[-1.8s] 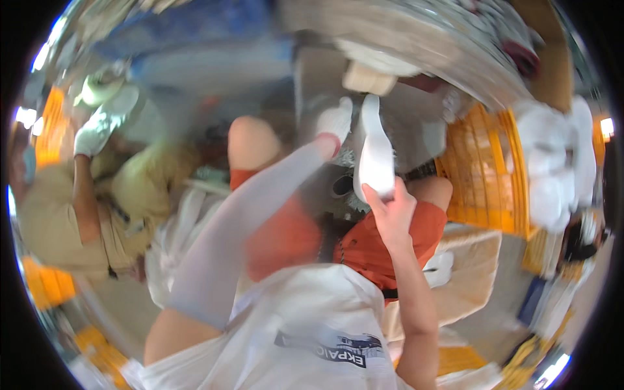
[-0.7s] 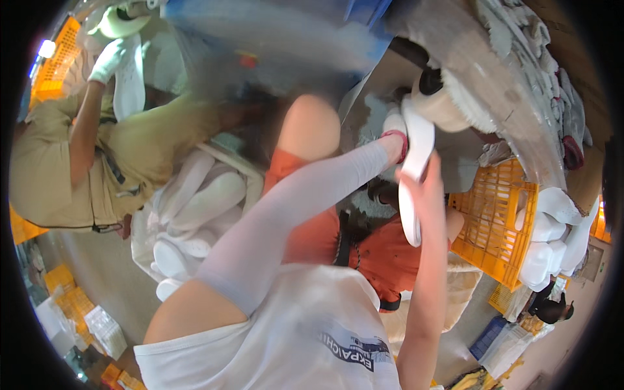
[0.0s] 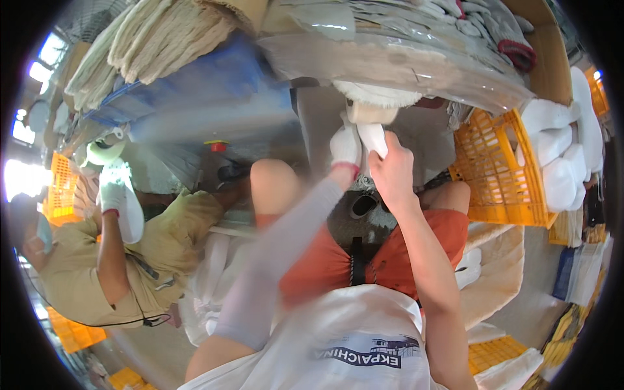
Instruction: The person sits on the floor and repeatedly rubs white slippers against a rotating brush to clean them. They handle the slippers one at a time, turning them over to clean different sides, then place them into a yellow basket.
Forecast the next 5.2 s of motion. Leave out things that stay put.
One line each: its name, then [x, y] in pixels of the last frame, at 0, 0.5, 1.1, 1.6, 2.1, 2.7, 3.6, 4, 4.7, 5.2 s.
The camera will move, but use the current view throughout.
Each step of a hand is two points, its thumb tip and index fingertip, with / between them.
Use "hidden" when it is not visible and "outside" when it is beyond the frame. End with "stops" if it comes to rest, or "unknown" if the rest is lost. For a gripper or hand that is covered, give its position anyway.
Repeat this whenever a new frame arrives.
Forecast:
white slipper sole: [372, 141] [373, 184] [367, 156] [353, 160] [360, 171] [344, 149] [350, 169] [350, 146] [342, 146] [395, 169]
left hand: [355, 122]/[362, 131] [361, 102]/[372, 111] [332, 100]/[337, 98] [309, 98]/[339, 97] [314, 107]/[345, 104] [311, 103]/[347, 108] [306, 107]/[336, 101] [315, 102]/[348, 109] [322, 115]/[341, 114] [366, 133]/[355, 128]
right hand: [374, 155]/[382, 150] [359, 163]/[360, 140] [382, 152]/[381, 141] [385, 149]/[373, 147] [386, 167]/[376, 159] [377, 165]/[369, 159] [375, 162]/[366, 156] [376, 158]/[368, 151] [379, 157]/[368, 151] [421, 188]/[425, 179]

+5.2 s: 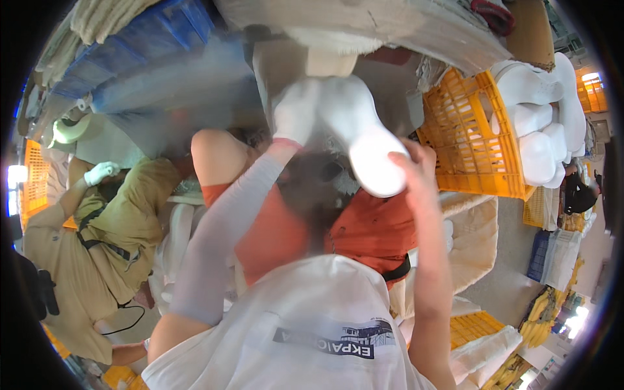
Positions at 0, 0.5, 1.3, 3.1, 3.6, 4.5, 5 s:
white slipper sole: [361, 132] [336, 136] [303, 117] [455, 249] stops
white slipper sole: [536, 157] [536, 157] [536, 157] [388, 99] [358, 89] [376, 96] [347, 95]
left hand: [328, 90]/[318, 87] [280, 74]/[297, 70] [282, 77]/[302, 79] [363, 87]/[377, 85] [330, 106]/[323, 89] [359, 82]/[351, 83] [341, 105]/[324, 89]
right hand: [387, 147]/[392, 140] [337, 130]/[343, 108] [318, 120]/[316, 103] [403, 127]/[431, 105] [382, 95]/[387, 82] [387, 121]/[404, 100] [372, 86]/[368, 84]

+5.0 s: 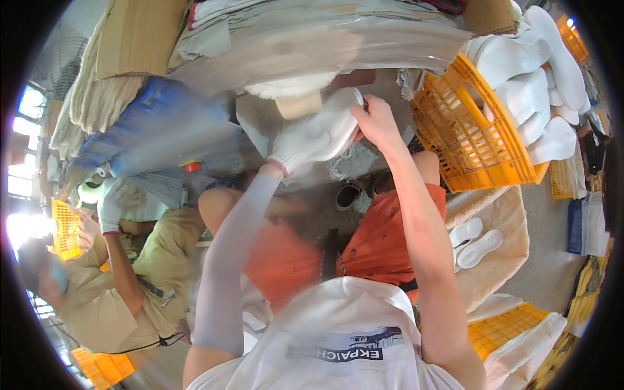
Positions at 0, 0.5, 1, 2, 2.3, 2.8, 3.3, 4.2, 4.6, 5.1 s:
white slipper sole: [333, 125] [345, 150] [350, 149] [322, 157] [322, 122] [315, 132] [313, 137] [328, 176] [353, 166] [308, 182]
left hand: [330, 135]/[314, 122] [333, 133]/[339, 129] [341, 143]/[348, 138] [310, 120]/[335, 124] [301, 106]/[321, 110] [298, 107]/[321, 108] [297, 106]/[317, 108] [280, 118]/[297, 116] [307, 128]/[307, 121] [269, 128]/[291, 121]
right hand: [354, 110]/[352, 108] [343, 129]/[357, 106] [345, 174]/[361, 143] [319, 190]/[334, 168] [321, 134]/[333, 120] [324, 160]/[329, 144] [329, 154]/[333, 143] [363, 184]/[362, 163] [381, 181]/[383, 163] [306, 161]/[318, 136]

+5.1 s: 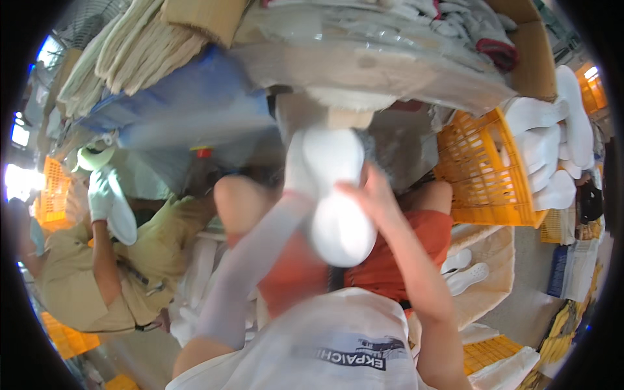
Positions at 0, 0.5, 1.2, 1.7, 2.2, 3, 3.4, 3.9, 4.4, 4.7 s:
white slipper sole: [338, 195] [463, 274] hidden hidden hidden hidden hidden hidden hidden hidden
white slipper sole: [575, 117] [575, 117] [581, 127] [552, 170] [581, 228] [401, 153] [397, 137] [384, 135] [368, 142] [357, 182]
white slipper sole: hidden hidden [591, 115] [561, 154] [561, 145] [537, 122] stops
left hand: [300, 131]/[322, 129] [386, 167]/[391, 176] [413, 177]/[414, 182] [576, 160]/[564, 145] [571, 181]/[577, 162] [386, 137]/[396, 135] [382, 120]/[389, 116] [373, 121]/[375, 125] [360, 151]/[352, 131] [365, 146]/[366, 140]
right hand: [336, 172]/[348, 150] [479, 263]/[481, 238] [587, 145]/[595, 146] [567, 175]/[563, 175] [591, 245]/[598, 237] [421, 193]/[450, 163] [415, 161]/[437, 142] [398, 150]/[415, 129] [395, 132]/[395, 129] [376, 126]/[393, 123]

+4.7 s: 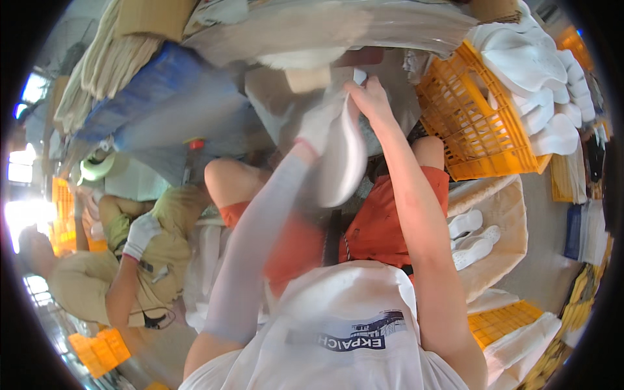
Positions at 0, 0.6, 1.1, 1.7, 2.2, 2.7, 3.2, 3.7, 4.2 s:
white slipper sole: [343, 146] [361, 99] [340, 104] [347, 132] [352, 123] [364, 139] [358, 134] [361, 134] [378, 94]
left hand: [342, 108]/[343, 103] [340, 80]/[346, 86] [328, 118]/[315, 100] [344, 117]/[346, 113] [347, 115]/[350, 110] [361, 138]/[362, 127] [352, 126]/[359, 120] [359, 130]/[366, 123] [358, 86]/[373, 81]
right hand: [348, 86]/[368, 82] [378, 116]/[386, 95] [362, 90]/[359, 89] [349, 99]/[360, 86] [349, 122]/[361, 101] [355, 179]/[380, 150] [355, 139]/[372, 117] [360, 170]/[382, 138] [389, 117]/[411, 90]

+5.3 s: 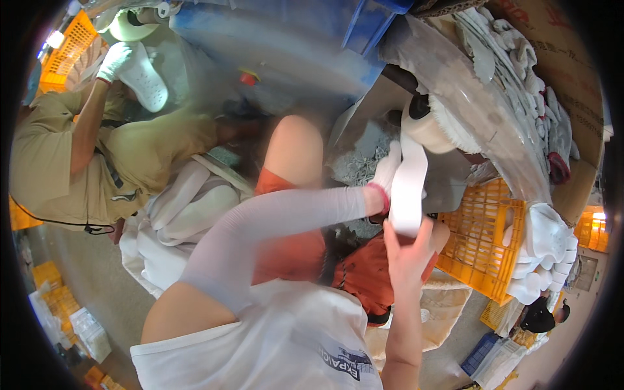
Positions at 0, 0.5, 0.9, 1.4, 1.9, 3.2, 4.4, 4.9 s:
white slipper sole: [409, 177] [408, 190] [406, 173] [398, 148] [398, 211] [380, 176] [371, 179] [399, 215]
left hand: [400, 138]/[413, 157] [401, 128]/[414, 138] [388, 120]/[400, 136] [389, 133]/[398, 138] [390, 132]/[392, 139] [367, 104]/[376, 106] [380, 108]/[388, 120] [396, 145]/[406, 150]
right hand: [391, 213]/[414, 203] [396, 170]/[414, 158] [403, 195]/[416, 182] [399, 161]/[410, 160] [403, 220]/[410, 188] [388, 183]/[399, 167] [395, 191]/[396, 176] [408, 225]/[410, 211]

